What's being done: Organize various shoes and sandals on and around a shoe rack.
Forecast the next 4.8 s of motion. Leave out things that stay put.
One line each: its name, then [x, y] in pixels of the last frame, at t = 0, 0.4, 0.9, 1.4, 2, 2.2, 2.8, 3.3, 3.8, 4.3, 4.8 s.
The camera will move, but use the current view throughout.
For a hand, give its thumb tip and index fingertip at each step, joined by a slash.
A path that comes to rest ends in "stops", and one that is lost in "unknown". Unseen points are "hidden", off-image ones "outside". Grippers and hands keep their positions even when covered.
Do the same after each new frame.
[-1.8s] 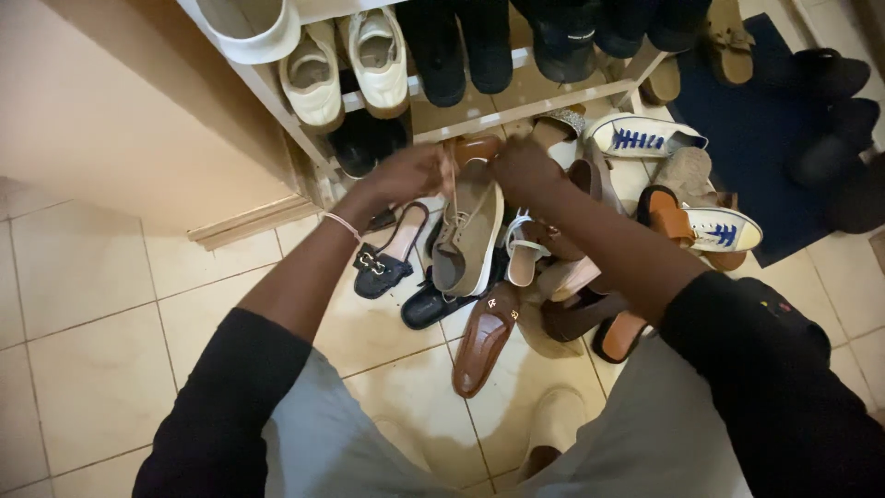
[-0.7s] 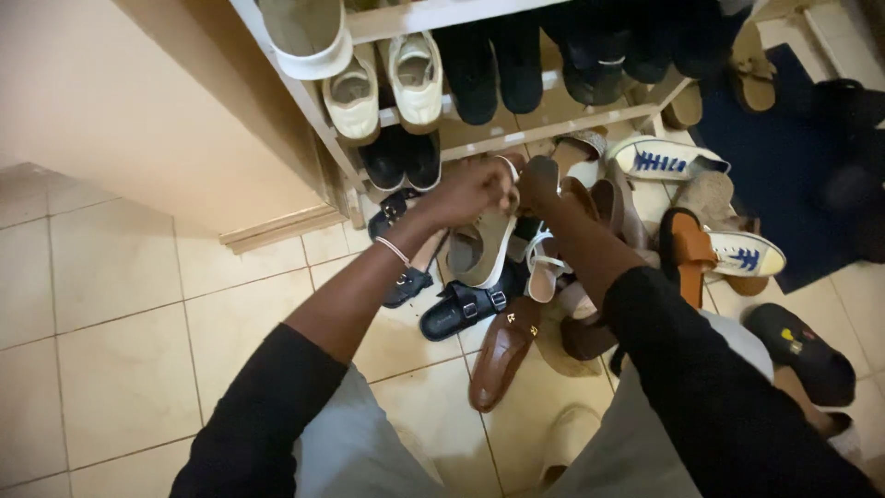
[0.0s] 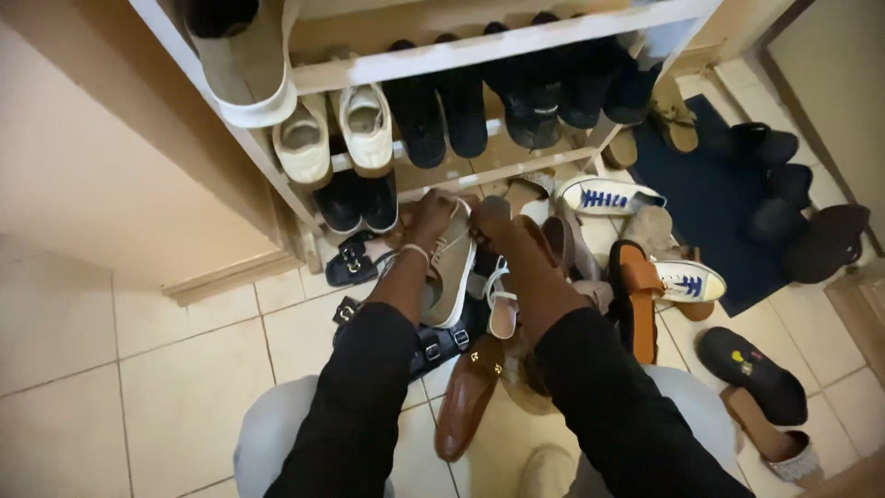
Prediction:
tan lace-up sneaker with white sole: [448, 263] [453, 273] [452, 278] [449, 293] [447, 287] [455, 282] [454, 266] [458, 264] [462, 258] [458, 264] [457, 278]
left hand: [453, 204]/[448, 203] [440, 199]/[446, 207] [467, 227]/[472, 231] [467, 171]/[478, 176] [451, 227]/[456, 229] [453, 241]/[456, 241] [426, 251]/[423, 233] [439, 271]/[437, 256] [436, 267]/[437, 257] [428, 234]/[426, 239] [416, 207]/[413, 198]
right hand: [475, 219]/[483, 222] [470, 198]/[470, 206] [465, 230]/[453, 226] [471, 251]/[475, 266] [768, 200]/[717, 196] [710, 184]/[670, 176] [471, 262]/[467, 259] [457, 264]/[457, 257] [447, 268]/[452, 265] [452, 270]/[463, 249] [473, 213]/[464, 211]

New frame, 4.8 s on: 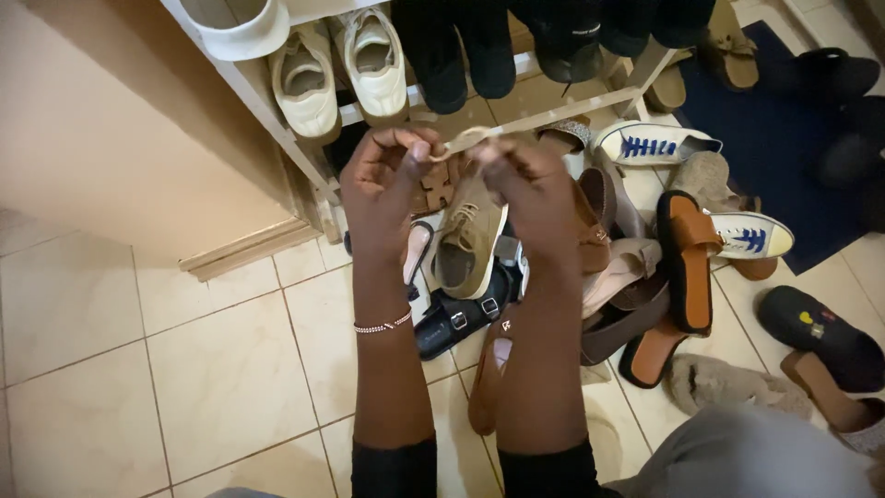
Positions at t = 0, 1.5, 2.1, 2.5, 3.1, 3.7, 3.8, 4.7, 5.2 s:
left hand: [422, 149]/[420, 141] [467, 263]/[471, 262] [448, 272]/[452, 273] [452, 243]/[456, 240] [455, 235]/[461, 223] [456, 232]/[463, 227] [454, 231]/[459, 225] [427, 240]/[426, 232] [445, 226]/[452, 176]
right hand: [487, 159]/[477, 159] [576, 172]/[563, 168] [582, 172]/[571, 170] [488, 237]/[484, 234] [475, 226]/[479, 217] [475, 223]/[477, 218] [475, 223]/[475, 216] [476, 210]/[475, 201] [472, 128]/[456, 126]

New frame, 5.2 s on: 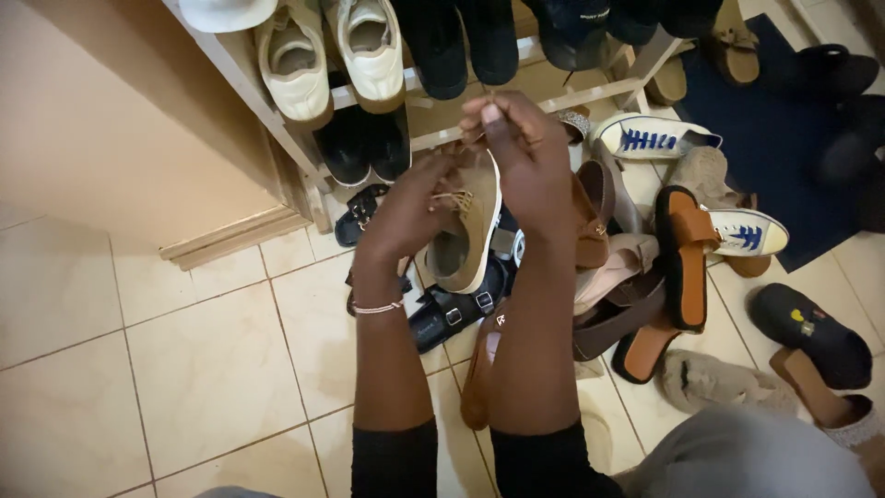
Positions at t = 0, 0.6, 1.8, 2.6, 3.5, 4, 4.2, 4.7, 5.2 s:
tan lace-up sneaker with white sole: [467, 219] [461, 225] [464, 223] [466, 219] [485, 222] [476, 231] [471, 216] [472, 211] [469, 208]
left hand: [451, 213]/[459, 160] [432, 158]/[434, 146] [435, 166]/[447, 177] [440, 157]/[435, 152] [417, 100]/[415, 88] [505, 196]/[516, 173] [455, 214]/[472, 185] [442, 221]/[441, 208] [440, 221]/[439, 211]
right hand: [487, 110]/[469, 107] [448, 198]/[442, 189] [461, 178]/[449, 180] [477, 174]/[476, 169] [529, 120]/[535, 78] [555, 161]/[551, 154] [681, 140]/[686, 142] [486, 208]/[482, 198] [468, 216]/[469, 212]

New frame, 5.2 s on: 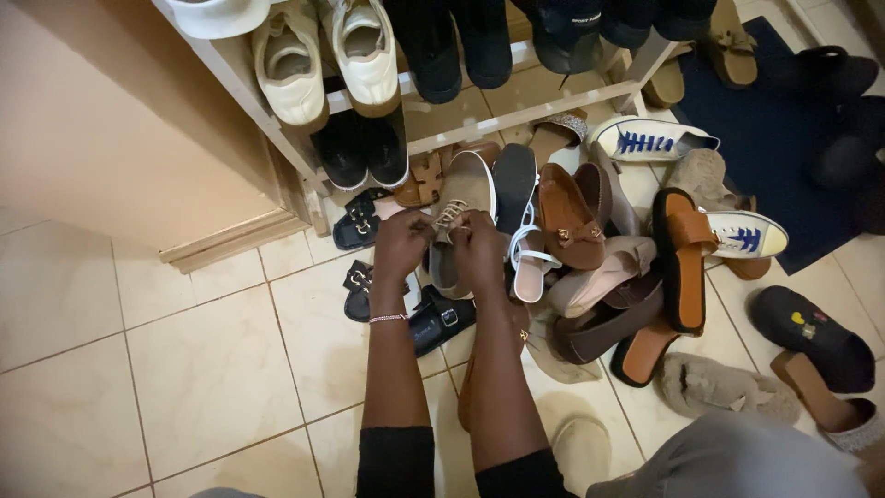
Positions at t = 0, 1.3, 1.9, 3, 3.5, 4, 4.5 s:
tan lace-up sneaker with white sole: [460, 219] [462, 218] [460, 218] [453, 246] [459, 230] [458, 247] [463, 225]
left hand: [432, 231]/[431, 221] [434, 228]/[435, 226] [436, 223]/[429, 218] [419, 175]/[432, 174] [396, 169]/[392, 172] [451, 202]/[457, 205] [455, 253]/[463, 265]
right hand: [460, 227]/[460, 222] [455, 231]/[458, 225] [450, 233]/[455, 226] [454, 175]/[437, 178] [716, 153]/[690, 150] [483, 174]/[445, 187] [588, 154]/[570, 146]

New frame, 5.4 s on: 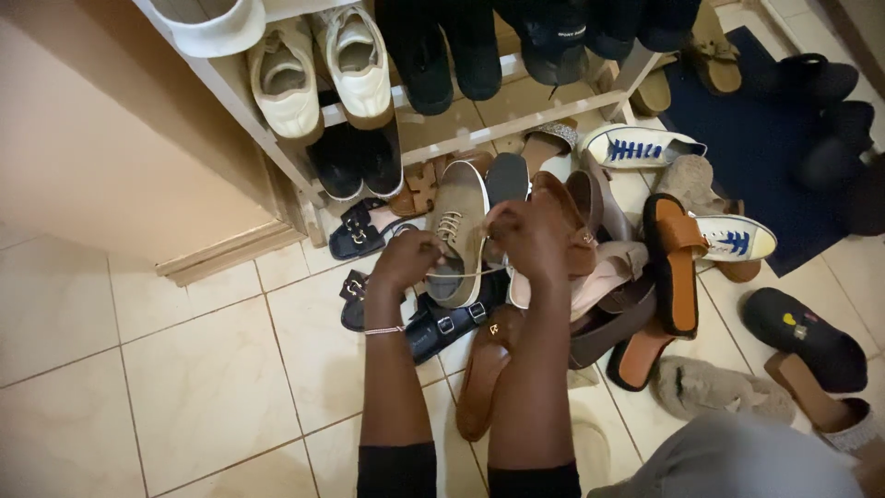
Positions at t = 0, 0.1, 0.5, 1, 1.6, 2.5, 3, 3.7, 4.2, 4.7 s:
left hand: [438, 252]/[445, 256] [440, 248]/[449, 249] [442, 244]/[452, 236] [448, 239]/[453, 237] [420, 252]/[424, 251] [436, 263]/[439, 241] [429, 218]/[422, 207] [372, 193]/[357, 163] [310, 234]/[273, 231] [429, 226]/[433, 196]
right hand: [497, 220]/[493, 213] [480, 231]/[476, 228] [467, 234]/[468, 229] [465, 233]/[465, 227] [454, 247]/[454, 229] [464, 186]/[457, 184] [446, 221]/[445, 219] [450, 217]/[445, 198] [440, 239]/[443, 233] [465, 212]/[454, 219]

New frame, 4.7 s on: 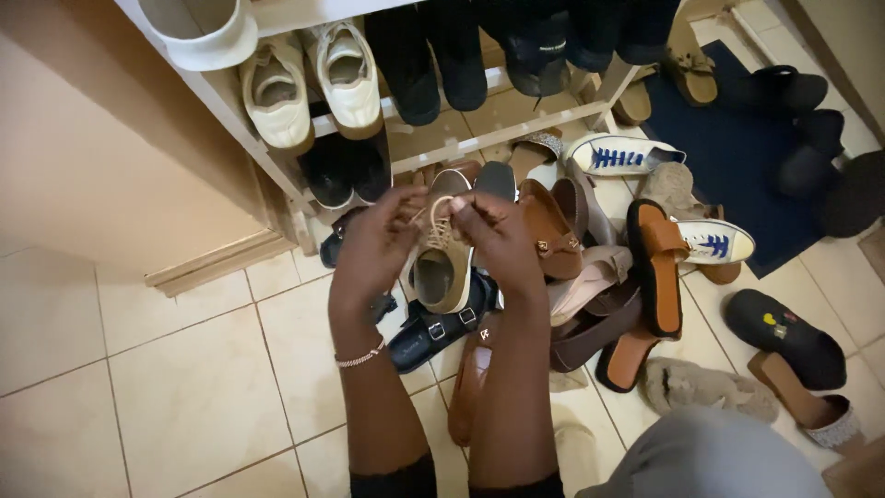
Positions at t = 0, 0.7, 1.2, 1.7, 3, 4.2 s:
left hand: [420, 223]/[424, 194] [429, 225]/[442, 251] [422, 249]/[426, 245] [428, 229]/[414, 230] [420, 209]/[419, 200] [434, 260]/[432, 254]
right hand: [455, 209]/[445, 216] [465, 228]/[462, 236] [475, 245]/[470, 239] [438, 308]/[437, 312] [431, 229]/[428, 219] [450, 243]/[451, 237]

